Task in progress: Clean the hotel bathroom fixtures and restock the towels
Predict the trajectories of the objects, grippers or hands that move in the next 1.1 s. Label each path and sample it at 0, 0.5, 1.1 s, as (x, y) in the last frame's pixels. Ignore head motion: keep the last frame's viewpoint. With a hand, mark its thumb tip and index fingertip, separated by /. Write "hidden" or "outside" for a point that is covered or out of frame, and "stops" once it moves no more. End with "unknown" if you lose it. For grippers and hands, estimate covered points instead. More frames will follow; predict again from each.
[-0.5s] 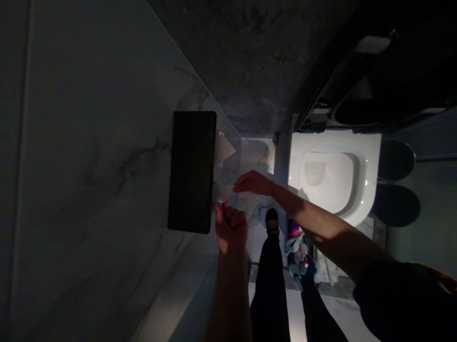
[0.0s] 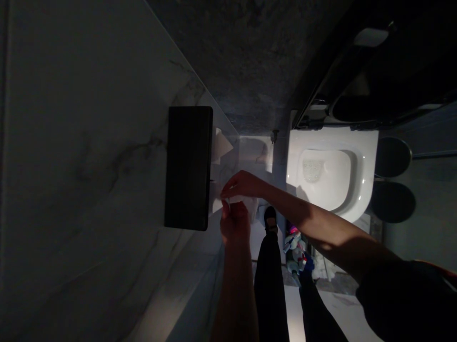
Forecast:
right hand: (220, 197)/(225, 198) (214, 192)/(224, 195) (208, 187)/(212, 187)

